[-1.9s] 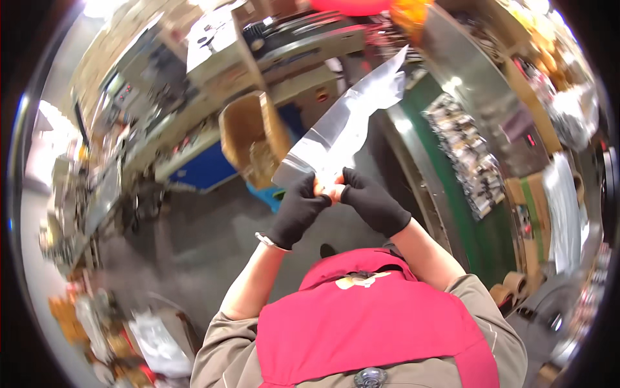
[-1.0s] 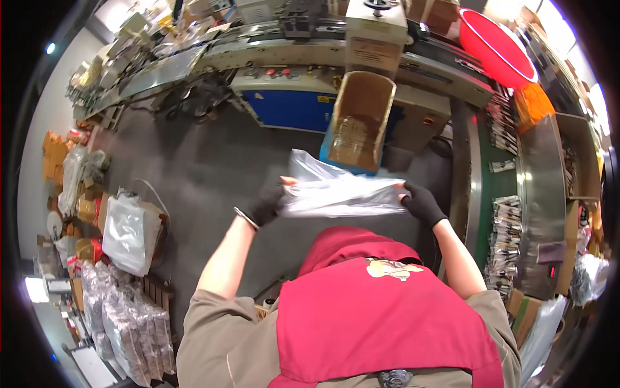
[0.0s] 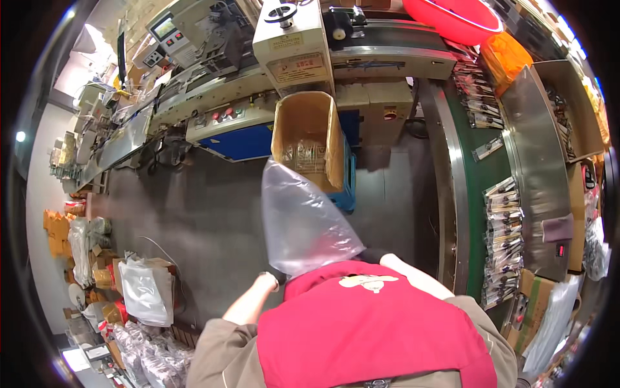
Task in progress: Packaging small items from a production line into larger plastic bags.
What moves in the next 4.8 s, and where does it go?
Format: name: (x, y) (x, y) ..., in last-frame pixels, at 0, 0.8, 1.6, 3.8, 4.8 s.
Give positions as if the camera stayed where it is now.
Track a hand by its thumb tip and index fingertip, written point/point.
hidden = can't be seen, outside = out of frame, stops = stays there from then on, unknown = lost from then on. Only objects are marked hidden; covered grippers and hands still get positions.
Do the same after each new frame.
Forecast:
clear plastic bag: (305, 223) (319, 106) (294, 92) stops
bundle of wrapped cutlery packets: (502, 242) (502, 242) (502, 242) (283, 36) (287, 74)
left hand: (296, 265)/(293, 250) (290, 103)/(294, 96) (298, 148)/(306, 152) (270, 48)/(278, 52) (286, 78)/(273, 71)
right hand: (356, 246)/(356, 234) (362, 100)/(362, 95) (368, 148)/(364, 147) (289, 60)/(307, 41) (489, 240)/(485, 243)

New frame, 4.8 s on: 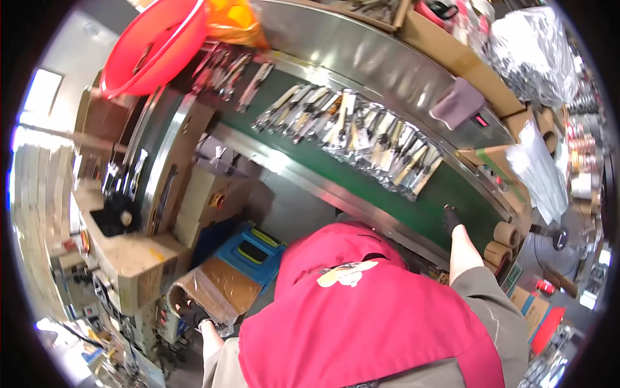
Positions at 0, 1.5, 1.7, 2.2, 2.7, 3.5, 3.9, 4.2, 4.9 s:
bundle of wrapped cutlery packets: (354, 131) (346, 132) (352, 113) (294, 194) (157, 308) (203, 304) (191, 318) (198, 307) (200, 306)
left hand: (187, 301)/(175, 305) (338, 122)/(339, 123) (349, 80)/(351, 92) (296, 180)/(299, 165) (177, 298)/(165, 295) (232, 317)/(231, 320) (210, 324)/(203, 324) (192, 298)/(182, 293) (190, 258)/(180, 253)
right hand: (446, 206)/(444, 208) (365, 142)/(353, 149) (381, 103)/(377, 111) (295, 174)/(292, 176) (162, 303)/(148, 305) (221, 305)/(218, 315) (180, 267)/(172, 268) (235, 146)/(233, 131) (355, 175)/(355, 171)

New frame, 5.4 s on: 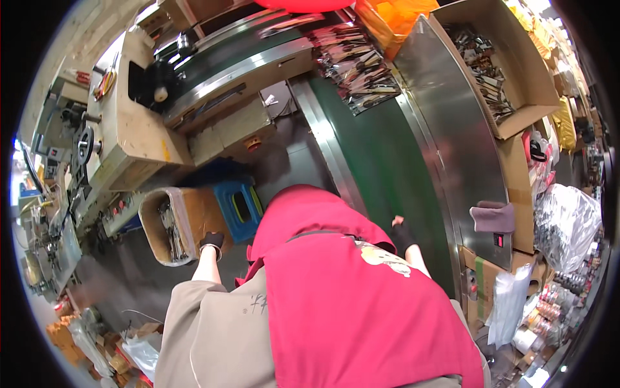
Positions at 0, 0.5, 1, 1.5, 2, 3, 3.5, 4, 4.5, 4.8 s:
bundle of wrapped cutlery packets: (354, 66) (354, 66) (354, 66) (386, 138) (382, 134) (338, 151) (162, 201) (168, 240) (162, 229) (141, 216)
left hand: (218, 237)/(211, 237) (267, 182)/(265, 178) (274, 170)/(271, 169) (300, 122)/(297, 112) (367, 104)/(362, 94) (338, 135)/(343, 147) (127, 188)/(140, 177) (156, 218)/(165, 215) (190, 236)/(171, 220) (183, 154)/(178, 140)
right hand: (394, 221)/(395, 218) (388, 241)/(391, 245) (398, 230)/(406, 227) (411, 181)/(420, 197) (409, 162)/(416, 171) (339, 144)/(336, 149) (150, 198)/(155, 166) (169, 213)/(186, 206) (233, 186)/(236, 184) (323, 147)/(320, 151)

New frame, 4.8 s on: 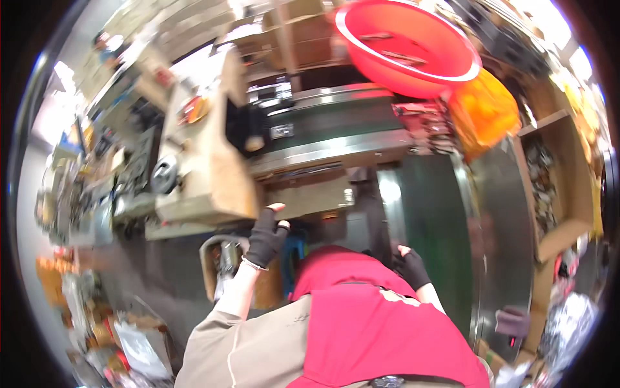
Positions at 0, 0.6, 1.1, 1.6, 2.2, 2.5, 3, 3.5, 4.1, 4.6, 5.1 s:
small bunch of clear cutlery packets: (402, 58) (402, 58) (412, 61) (444, 47) (478, 71) (454, 41) (425, 67) (437, 43) (438, 49) (467, 54) (449, 61)
single clear cutlery packet: (376, 37) (376, 37) (376, 37) (376, 37) (376, 37) (376, 37) (376, 37) (376, 37) (376, 37) (387, 38) (429, 54)
left hand: (286, 225)/(282, 209) (432, 90)/(435, 84) (404, 65)/(402, 58) (433, 62)/(433, 60) (437, 70)/(434, 68) (446, 53)/(445, 52) (414, 61)/(411, 61) (422, 45)/(423, 51) (425, 54)/(422, 59) (381, 44)/(381, 43) (411, 58)/(410, 59)
right hand: (403, 249)/(399, 250) (454, 234)/(449, 232) (486, 123)/(482, 131) (448, 56)/(447, 58) (503, 63)/(501, 66) (469, 44)/(466, 46) (455, 58)/(450, 59) (463, 42)/(458, 41) (460, 60)/(459, 62) (479, 55)/(479, 58) (456, 64)/(454, 66)

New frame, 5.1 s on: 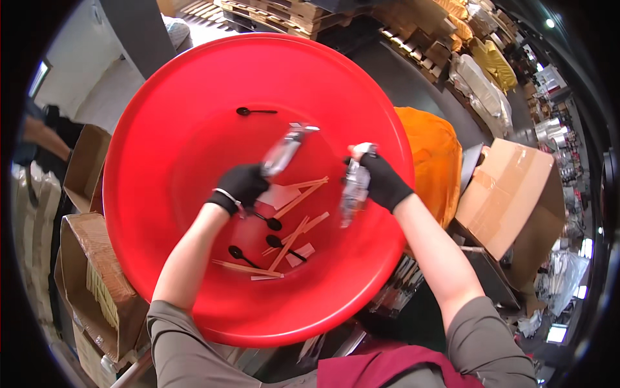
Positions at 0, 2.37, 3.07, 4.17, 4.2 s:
small bunch of clear cutlery packets: (356, 184) (357, 151) (329, 163) (310, 208) (313, 213)
single clear cutlery packet: (285, 150) (349, 259) (334, 233) (290, 204) (290, 202)
left hand: (261, 187)/(257, 181) (345, 269)/(343, 274) (319, 273)/(321, 263) (278, 186)/(289, 186) (280, 184)/(290, 185)
right hand: (352, 150)/(347, 149) (368, 117)/(369, 120) (339, 151)/(318, 163) (299, 234)/(305, 202) (299, 233)/(305, 204)

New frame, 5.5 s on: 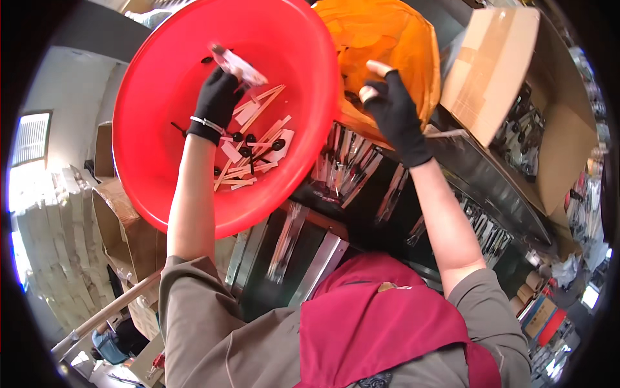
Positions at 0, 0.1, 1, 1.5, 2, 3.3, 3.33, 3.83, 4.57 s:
single clear cutlery packet: (238, 66) (274, 38) hidden hidden hidden hidden hidden hidden hidden
bundle of wrapped cutlery packets: (477, 231) (477, 231) (464, 233) (482, 242) (470, 238) (446, 266) (441, 271) (345, 387) (326, 377)
left hand: (243, 68)/(246, 65) (274, 44)/(275, 46) (415, 210)/(398, 188) (438, 224)/(434, 197) (419, 216)/(409, 194) (454, 241)/(450, 238) (452, 246)/(448, 242) (340, 378)/(333, 371) (346, 360)/(342, 357)
right hand: (367, 93)/(372, 70) (373, 133)/(373, 112) (500, 258)/(505, 254) (461, 233)/(465, 227) (503, 250)/(503, 247) (455, 239)/(440, 237) (450, 243)/(436, 241) (342, 377)/(330, 369) (340, 377)/(335, 387)

